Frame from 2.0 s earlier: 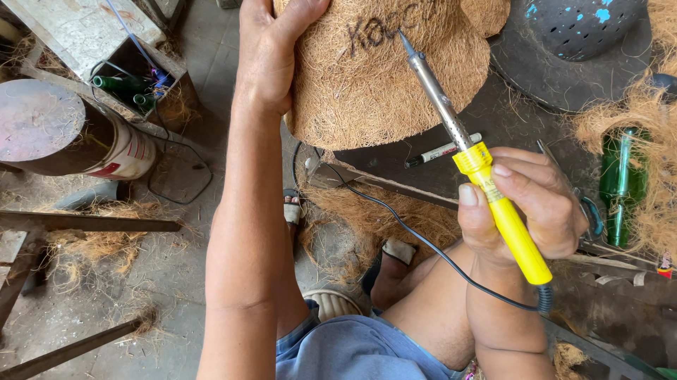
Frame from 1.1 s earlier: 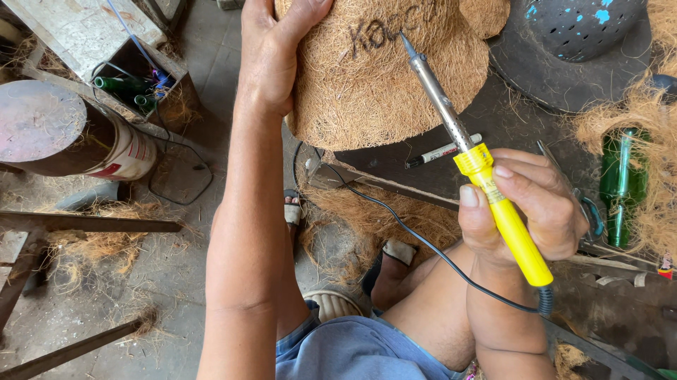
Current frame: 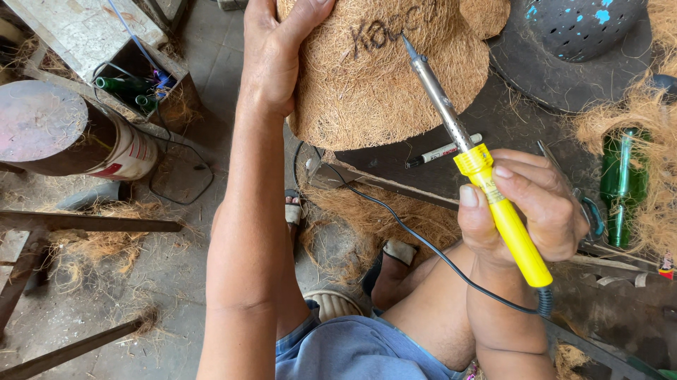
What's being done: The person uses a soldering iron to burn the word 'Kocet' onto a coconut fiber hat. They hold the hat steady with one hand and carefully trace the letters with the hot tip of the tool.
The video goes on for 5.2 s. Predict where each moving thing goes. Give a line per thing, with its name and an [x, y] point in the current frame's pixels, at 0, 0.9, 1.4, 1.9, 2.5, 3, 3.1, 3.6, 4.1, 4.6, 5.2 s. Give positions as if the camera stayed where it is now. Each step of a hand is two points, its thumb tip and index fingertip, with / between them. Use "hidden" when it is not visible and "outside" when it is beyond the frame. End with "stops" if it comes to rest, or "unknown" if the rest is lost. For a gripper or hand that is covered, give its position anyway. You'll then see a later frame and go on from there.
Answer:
right hand: [478, 195]/[505, 181] [477, 195]/[506, 181] [482, 193]/[513, 181] [489, 191]/[523, 179] [485, 186]/[516, 175] [482, 187]/[511, 178] [482, 187]/[510, 178] [477, 190]/[506, 181] [474, 189]/[505, 180] [475, 190]/[504, 181] [483, 192]/[512, 183]

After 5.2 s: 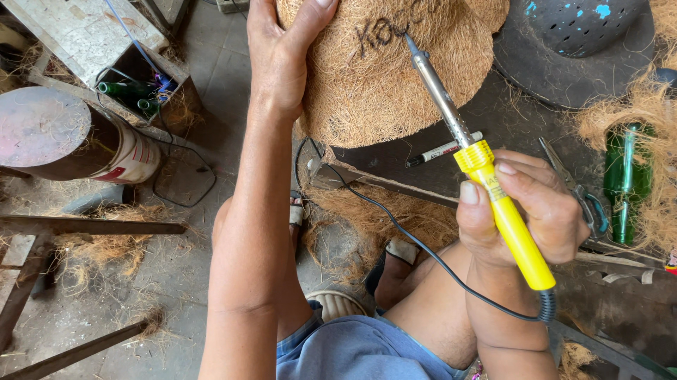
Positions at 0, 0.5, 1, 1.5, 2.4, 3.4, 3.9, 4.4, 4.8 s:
coconut fiber hat with lettering: [389, 63] [371, 72] [352, 86] [354, 93] [354, 92] hidden hidden hidden [447, 94]
yellow-handled soldering iron: [475, 158] [511, 165] [488, 175] [470, 173] [464, 170] [436, 178] [433, 181] [513, 192] [559, 183]
left hand: [325, 3]/outside [317, 10]/outside [311, 34]/[293, 21] [314, 38]/[288, 40] [319, 38]/[290, 39] unknown
right hand: [479, 189]/[509, 180] [514, 194]/[555, 181] [494, 197]/[528, 181] [477, 196]/[505, 179] [471, 193]/[500, 178] [434, 207]/[455, 192] [431, 210]/[450, 198] [492, 224]/[541, 223] [529, 209]/[571, 213]

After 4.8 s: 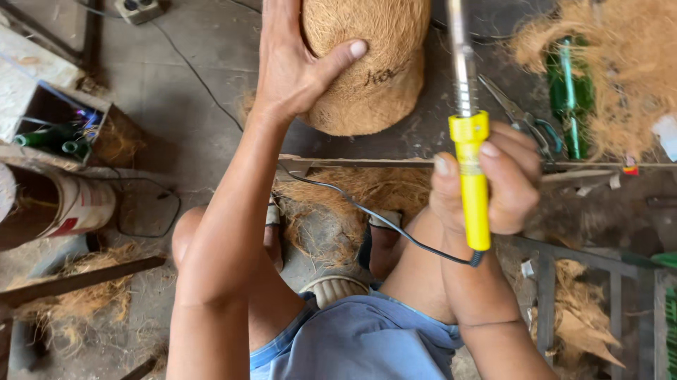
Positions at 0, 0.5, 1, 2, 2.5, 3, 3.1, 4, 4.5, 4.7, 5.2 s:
yellow-handled soldering iron: [469, 129] [454, 121] [377, 130] [181, 170] [170, 188] [172, 203] [167, 203] [168, 208] [165, 209] [171, 211] [180, 213]
teal-handled scissors: [520, 116] [520, 116] [520, 116] [508, 113] [527, 97] [350, 95] [267, 91] [99, 129] [134, 116] [143, 110] [136, 121]
left hand: [359, 44]/outside [358, 72]/outside [387, 172]/[391, 158] [180, 189]/[207, 177] [173, 206]/[196, 202] [171, 220]/[199, 213] [167, 222]/[195, 213] [168, 230]/[183, 209] [169, 231]/[175, 217] [175, 231]/[178, 219] [175, 233]/[196, 215]
right hand: [447, 163]/[487, 157] [422, 156]/[439, 140] [367, 165]/[365, 144] [509, 120]/[508, 102] [527, 105]/[533, 93] [349, 103]/[364, 52] [275, 107]/[308, 62] [112, 123]/[161, 87] [146, 116]/[198, 78] [146, 94]/[199, 68] [148, 110]/[191, 78]

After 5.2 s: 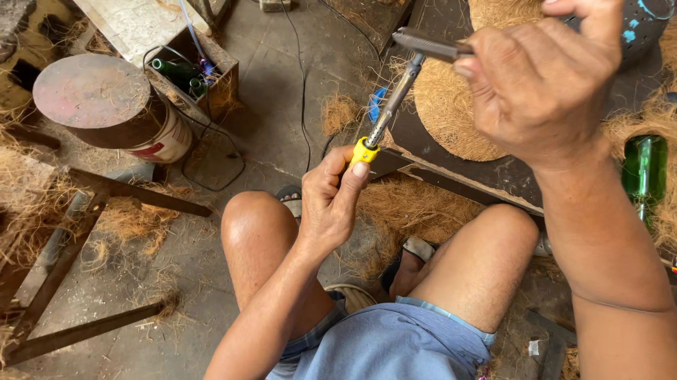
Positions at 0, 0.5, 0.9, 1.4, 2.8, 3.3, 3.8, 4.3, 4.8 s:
yellow-handled soldering iron: [366, 150] [365, 151] [367, 151] [372, 156] [375, 173] [371, 179] [336, 157] [354, 156] [357, 161]
teal-handled scissors: [468, 55] [461, 58] [474, 58] [503, 36] hidden hidden [468, 59] [447, 50] [473, 37]
left hand: [362, 162]/[370, 158] [356, 162]/[376, 172] [353, 160]/[384, 167] [356, 161]/[391, 176] [363, 168]/[385, 209] [358, 174]/[379, 217] [325, 161]/[351, 196] [342, 156]/[366, 192] [344, 156]/[367, 198]
right hand: [469, 52]/[485, 44] [457, 63]/[476, 46] [474, 63]/[490, 47] [496, 49]/[515, 28] unknown

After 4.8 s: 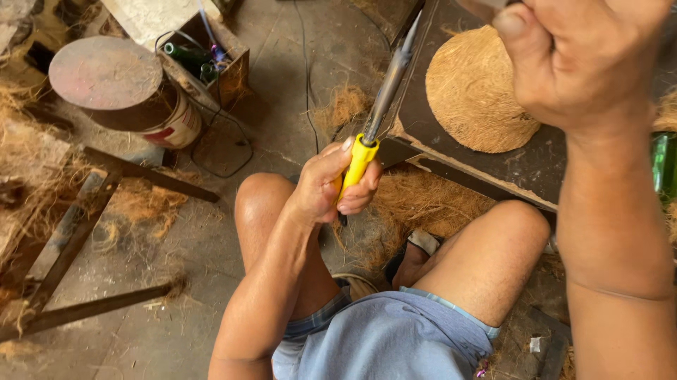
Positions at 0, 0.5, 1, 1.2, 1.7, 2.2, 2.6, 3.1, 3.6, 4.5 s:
yellow-handled soldering iron: [366, 146] [369, 143] [369, 138] [367, 126] [377, 126] [377, 124] [378, 122] stops
teal-handled scissors: [492, 17] [514, 7] [545, 63] [557, 95] [499, 32] hidden hidden hidden hidden hidden
left hand: [353, 141]/[374, 183] [356, 142]/[379, 180] [354, 141]/[378, 169] [352, 131]/[378, 154] [364, 132]/[382, 151] [368, 136]/[375, 146] [375, 136]/[378, 135] [374, 135]/[372, 135] [378, 133]/[370, 133] [381, 134]/[368, 132]
right hand: [514, 16]/[531, 21] [525, 14]/[556, 28] outside/[542, 49] [552, 32]/[541, 86] [505, 33]/[495, 18] outside/[571, 52] [505, 20]/[530, 41] [500, 21]/[521, 45] [495, 20]/[518, 44] [494, 28]/[520, 52]

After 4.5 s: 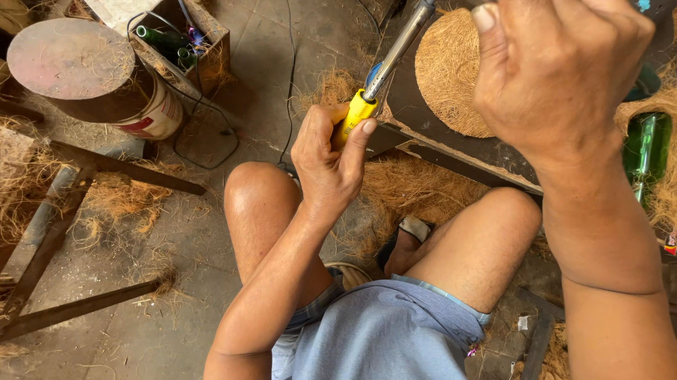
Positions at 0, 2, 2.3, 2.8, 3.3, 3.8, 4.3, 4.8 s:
coconut fiber hat with lettering: [461, 72] [461, 72] [461, 72] [461, 72] [461, 72] [461, 72] [489, 68] [495, 57]
yellow-handled soldering iron: [364, 103] [372, 113] [402, 114] [457, 138] [485, 127] [562, 109] [629, 127] [637, 122]
teal-handled scissors: hidden [634, 101] [592, 141] [578, 143] [607, 152] [607, 152] [607, 152] hidden
left hand: [367, 121]/[353, 118] [369, 127]/[367, 139] [396, 138]/[406, 128] [459, 164]/[457, 148] [481, 155]/[481, 142] [541, 148]/[546, 122] [492, 115]/outside [513, 64]/outside
right hand: [485, 3]/[513, 29] outside/[652, 62] [596, 122]/[587, 130] [580, 127]/[587, 117] [451, 184]/[502, 148] [525, 176]/[568, 133] [601, 180]/[633, 160] [628, 162]/[659, 141]

